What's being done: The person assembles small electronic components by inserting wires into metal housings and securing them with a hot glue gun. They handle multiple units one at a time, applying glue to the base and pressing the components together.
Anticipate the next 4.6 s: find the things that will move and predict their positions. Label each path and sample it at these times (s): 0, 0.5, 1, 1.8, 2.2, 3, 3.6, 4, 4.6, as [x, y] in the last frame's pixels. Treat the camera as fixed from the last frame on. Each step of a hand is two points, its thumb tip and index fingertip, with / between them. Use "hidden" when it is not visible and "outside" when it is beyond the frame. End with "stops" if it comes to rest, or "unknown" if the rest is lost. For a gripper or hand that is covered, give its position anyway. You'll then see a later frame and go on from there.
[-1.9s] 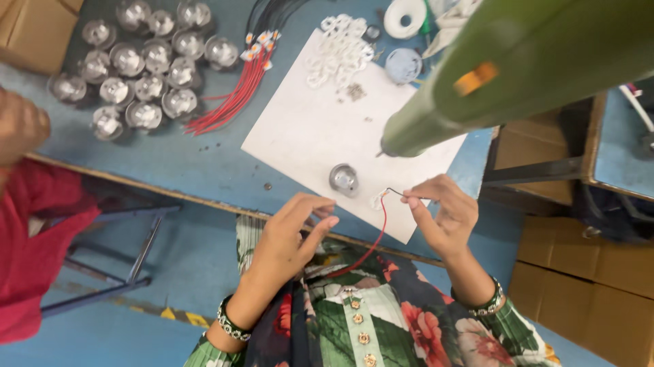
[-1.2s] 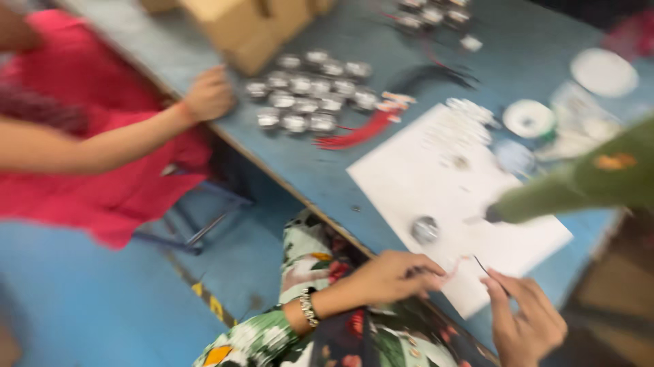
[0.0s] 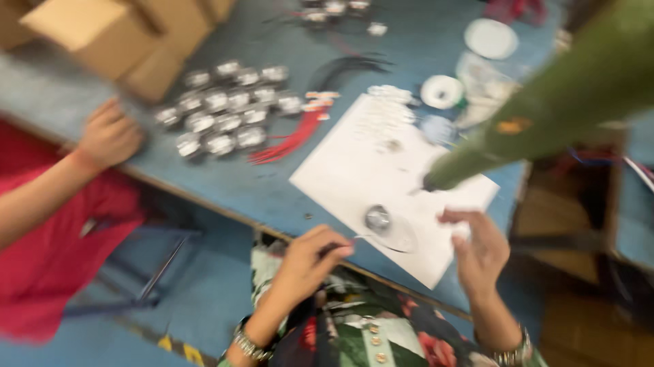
LED chip with red and black wires: [360, 238] [328, 245] [295, 249] [270, 272] [267, 270] [280, 269] [353, 254] [364, 257] [364, 256]
small clear zip bag of parts: hidden hidden [515, 35] [286, 99] [218, 148] hidden hidden hidden hidden
left hand: [345, 252]/[345, 249] [315, 258]/[316, 255] [286, 265]/[287, 263] [262, 289]/[263, 282] [259, 289]/[260, 283] [268, 284]/[270, 280] [337, 269]/[337, 266] [350, 277]/[351, 273] [353, 278]/[354, 274]
right hand: [454, 232]/[450, 215] [546, 27]/[535, 36] [523, 0]/[506, 9] [316, 82]/[296, 79] [253, 149]/[227, 140] [441, 58]/[437, 66] [407, 264]/[408, 240] [413, 252]/[414, 244] [422, 258]/[413, 240]

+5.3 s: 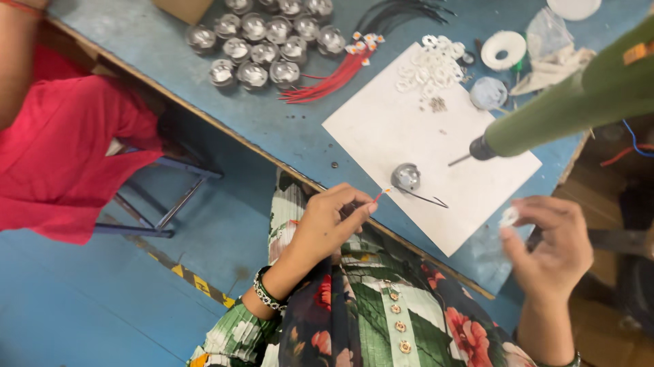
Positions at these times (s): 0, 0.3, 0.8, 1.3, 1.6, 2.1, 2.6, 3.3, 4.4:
white plastic holder ring: [508, 216] [396, 210] [394, 203] [389, 198] [388, 197] [388, 194] [387, 197] [388, 192] [382, 187]
left hand: [372, 208]/[371, 208] [373, 214]/[372, 213] [377, 208]/[377, 199] [376, 199]/[372, 196] [380, 202]/[372, 194] [380, 197]/[372, 189] [379, 201]/[369, 193] [380, 198]/[372, 192] [373, 191]/[367, 188]
right hand: [493, 221]/[509, 210] [399, 219]/[403, 200] [397, 213]/[400, 194] [395, 209]/[396, 189] [394, 207]/[394, 189] [402, 199]/[412, 192] [399, 205]/[403, 196] [398, 203]/[402, 194] [393, 194]/[395, 194]

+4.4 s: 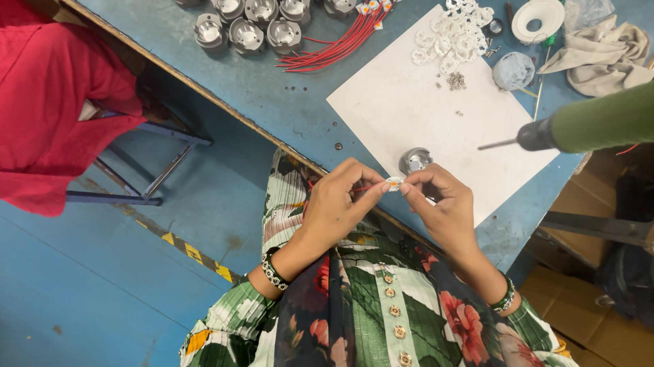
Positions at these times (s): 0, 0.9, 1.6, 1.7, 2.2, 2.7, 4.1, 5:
LED chip with red and black wires: [394, 185] [404, 212] [419, 176] [420, 171] [418, 168] [420, 170] [431, 172] [431, 191]
white plastic holder ring: [394, 183] [404, 212] [419, 176] [420, 171] [418, 168] hidden [431, 172] [431, 190]
left hand: [384, 188]/[377, 183] [396, 212]/[392, 206] [414, 173]/[416, 169] [416, 167]/[418, 164] [414, 168]/[408, 164] [413, 161]/[412, 155] [420, 177]/[421, 172] [422, 192]/[416, 185]
right hand: [403, 188]/[405, 187] [413, 218]/[412, 218] [429, 176]/[435, 175] [430, 172]/[435, 173] [428, 170]/[432, 167] [429, 173]/[427, 172] [441, 177]/[447, 166] [438, 196]/[444, 193]

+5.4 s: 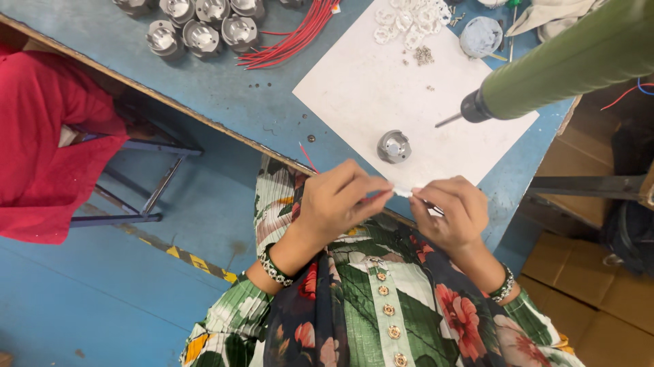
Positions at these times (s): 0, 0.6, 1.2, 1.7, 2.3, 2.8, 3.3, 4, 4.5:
LED chip with red and black wires: [403, 192] [398, 190] [393, 168] [392, 165] [396, 145] [396, 147] [403, 141] [404, 138] [406, 135]
white plastic holder ring: [403, 192] [398, 190] [393, 168] [392, 165] [396, 146] [395, 148] hidden hidden hidden
left hand: [388, 189]/[385, 182] [386, 193]/[379, 183] [382, 173]/[379, 160] [382, 169]/[377, 161] [390, 145]/[391, 141] [387, 143]/[387, 139] [395, 146]/[392, 136] [394, 138]/[392, 132] [393, 137]/[391, 128]
right hand: [411, 189]/[421, 190] [410, 194]/[417, 189] [406, 174]/[406, 171] [404, 171]/[408, 167] [407, 144]/[411, 140] [407, 147]/[414, 148] [416, 150]/[416, 144] [408, 140]/[410, 135] [414, 138]/[414, 137]

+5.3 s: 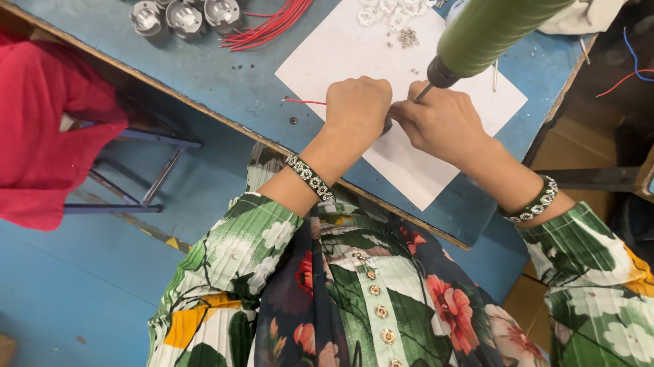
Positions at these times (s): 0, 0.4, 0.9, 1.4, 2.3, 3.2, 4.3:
round grey metal housing: [386, 123] [385, 127] [390, 129] [383, 123] [385, 117] [378, 112] [377, 112]
left hand: [373, 113]/[372, 108] [376, 109]/[374, 105] [379, 116]/[378, 109] [368, 130]/[371, 122] [363, 118]/[369, 120] [366, 127]/[374, 116] [362, 124]/[373, 112]
right hand: [402, 119]/[393, 113] [386, 141]/[391, 100] [391, 140]/[394, 111] [384, 139]/[393, 109] [383, 136]/[395, 94] [380, 131]/[394, 89] [371, 134]/[388, 82]

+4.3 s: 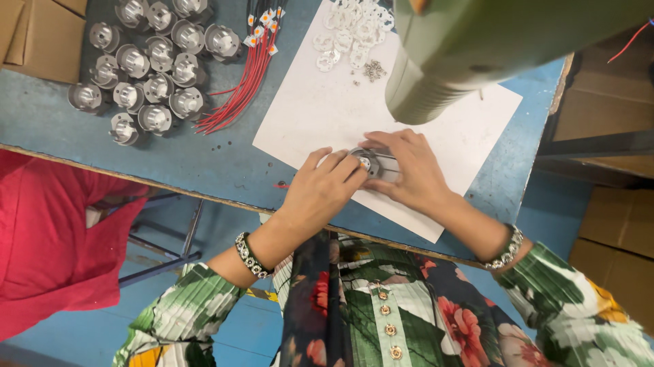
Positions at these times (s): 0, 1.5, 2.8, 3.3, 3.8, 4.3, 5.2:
LED chip with red and black wires: [364, 163] [366, 162] [357, 165] [364, 162] [361, 175] stops
white plastic holder ring: [364, 163] [366, 162] [357, 165] [364, 162] [362, 176] stops
round grey metal housing: [364, 165] [370, 165] [361, 167] [366, 166] [362, 177] stops
green-handled manual screwdriver: [486, 89] [486, 89] hidden hidden hidden [557, 167] [403, 171]
left hand: [352, 183]/[359, 169] [352, 176]/[358, 174] [352, 191]/[358, 174] [348, 177]/[355, 175] [348, 198]/[360, 185] stops
right hand: [364, 187]/[367, 136] [369, 182]/[376, 147] [367, 184]/[372, 158] [368, 186]/[373, 166] [483, 28]/[486, 17] [558, 161]/[558, 162] [373, 178]/[367, 175]

